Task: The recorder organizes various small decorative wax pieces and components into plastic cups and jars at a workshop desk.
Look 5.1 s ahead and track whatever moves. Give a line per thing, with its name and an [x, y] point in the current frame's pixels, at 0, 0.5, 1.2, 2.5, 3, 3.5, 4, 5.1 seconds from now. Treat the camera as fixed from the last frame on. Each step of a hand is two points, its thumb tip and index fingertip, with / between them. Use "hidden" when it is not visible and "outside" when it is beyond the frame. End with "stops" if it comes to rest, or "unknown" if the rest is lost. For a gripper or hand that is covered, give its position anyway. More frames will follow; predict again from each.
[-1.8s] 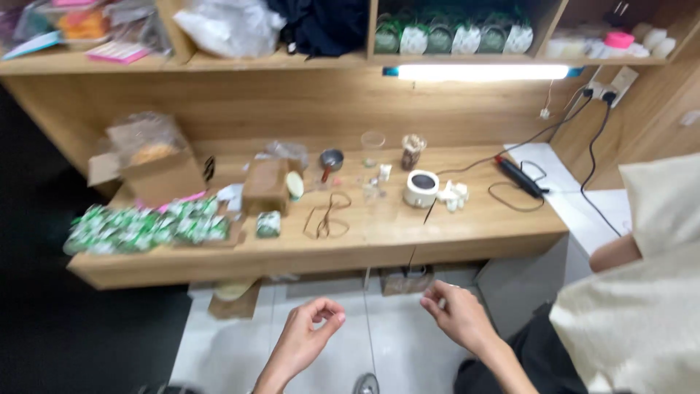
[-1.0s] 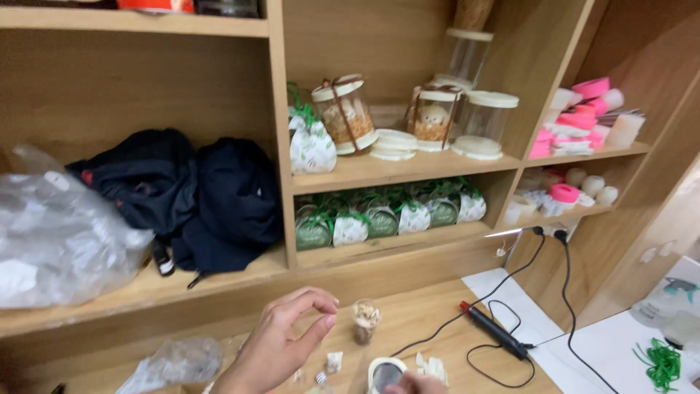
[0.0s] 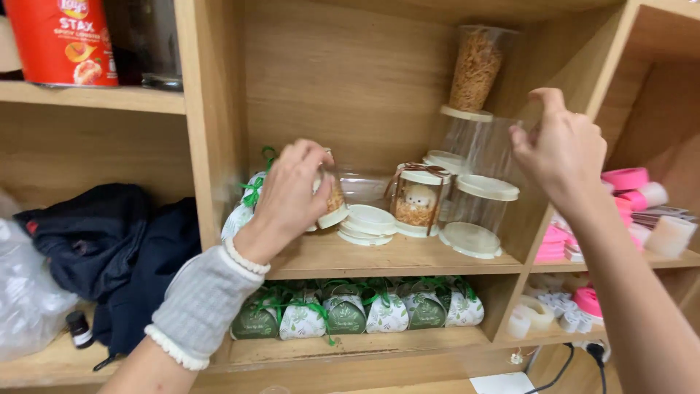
white bear figurine: hidden hidden hidden outside [321, 248] [301, 230] stops
clear gift jar with brown ribbon: [329, 197] [329, 197] [329, 197] [329, 197] [329, 197] [329, 197] [358, 165] [440, 175]
left hand: [332, 182]/[329, 168] outside outside outside [251, 313]/[247, 290] [254, 296]/[253, 268] [327, 249]/[310, 204] [373, 182]/[372, 158]
right hand: [507, 134]/[530, 103] [429, 343]/[426, 383] outside outside [352, 255]/[366, 235] [306, 190]/[331, 140] [339, 160]/[373, 132] [441, 157]/[479, 127]

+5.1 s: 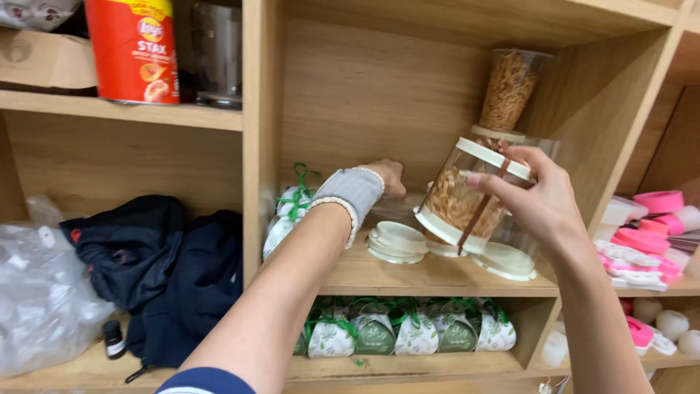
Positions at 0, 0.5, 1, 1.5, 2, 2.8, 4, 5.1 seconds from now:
clear gift jar with brown ribbon: [470, 197] [482, 228] [467, 233] [463, 237] [460, 236] [497, 217] [464, 214] [470, 217]
clear plastic tube: hidden [382, 185] [366, 185] [365, 206] [357, 216] [350, 203] stops
round cream jar lid: [399, 235] [399, 235] [399, 235] [399, 235] [399, 235] [424, 231] [348, 180] [364, 177]
left hand: [400, 201]/[398, 178] [387, 188]/[384, 149] [374, 177]/[333, 149] [373, 203]/[330, 168] [363, 230]/[333, 176] [423, 259]/[415, 208] [375, 191]/[320, 161] [355, 217]/[362, 172]
right hand: [475, 180]/[508, 153] [480, 215]/[511, 187] [469, 223]/[500, 191] [461, 227]/[494, 192] [460, 225]/[491, 190] [505, 208]/[536, 173] [473, 203]/[491, 174] [477, 206]/[499, 176]

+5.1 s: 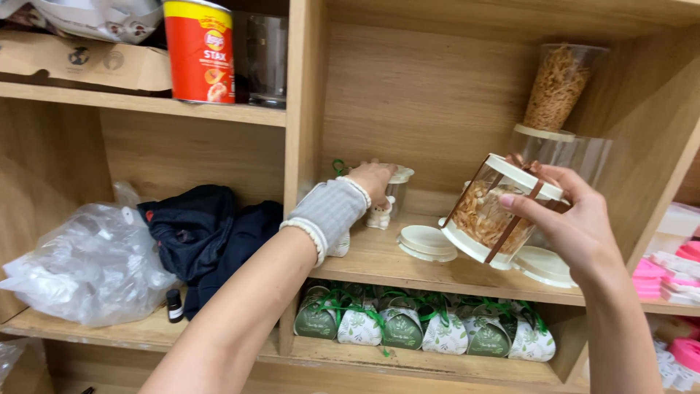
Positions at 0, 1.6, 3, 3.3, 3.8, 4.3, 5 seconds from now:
clear gift jar with brown ribbon: [499, 211] hidden hidden [416, 207] [416, 207] [439, 210] [416, 222]
round cream jar lid: hidden outside outside outside [438, 248] [513, 278] [513, 278]
left hand: [387, 211]/[396, 167] outside outside outside [374, 275]/[377, 251] [425, 227]/[400, 199] [414, 234]/[372, 181]
right hand: [507, 200]/[534, 172] outside outside outside [455, 275]/[513, 247] [450, 218]/[481, 207] [424, 227]/[453, 209]

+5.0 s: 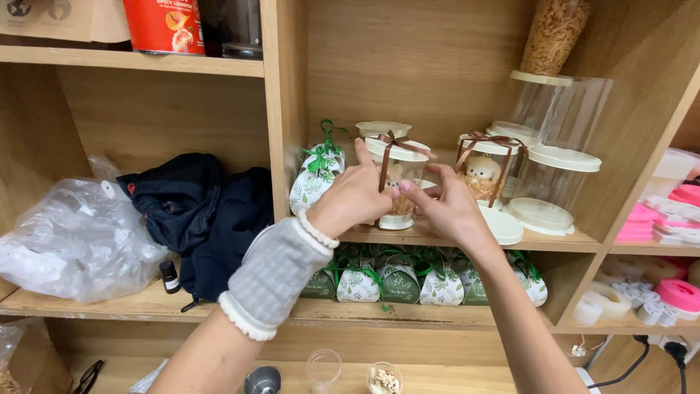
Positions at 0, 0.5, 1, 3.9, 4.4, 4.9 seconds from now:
clear gift jar with brown ribbon: [395, 181] [389, 173] [377, 169] hidden hidden hidden
round cream jar lid: [500, 225] [473, 222] [427, 210] hidden hidden hidden
small metal pot with wooden handle: [262, 382] [262, 382] [262, 382] [262, 382] [254, 388] outside
left hand: [393, 192]/[349, 142] [373, 203]/[364, 127] [403, 228]/[410, 193] outside outside outside
right hand: [403, 185]/[432, 166] [486, 217]/[494, 200] [451, 225]/[450, 214] unknown

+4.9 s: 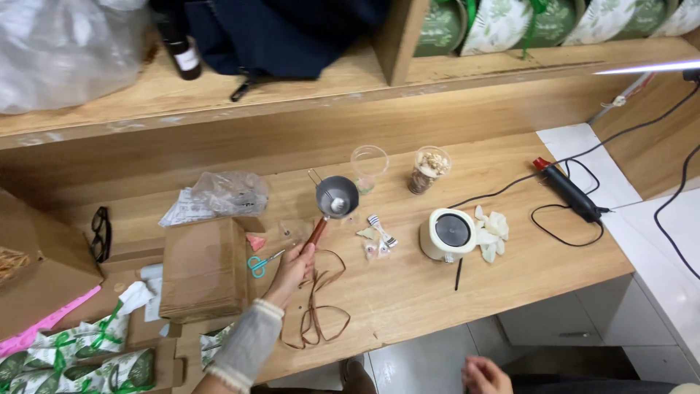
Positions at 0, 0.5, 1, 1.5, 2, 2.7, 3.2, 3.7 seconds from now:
small metal pot with wooden handle: [337, 197] [471, 222] [474, 223] [473, 224] stops
loose brown ribbon: [316, 301] [316, 301] [316, 301] [316, 301] [316, 301] [330, 289] [297, 322] [354, 319]
left hand: [314, 244]/[321, 250] [425, 245]/[429, 256] [423, 234]/[421, 238] [417, 236]/[414, 237] [376, 235]/[373, 231] [145, 352]/[159, 343] [280, 375]/[257, 312] [347, 306]/[349, 320]

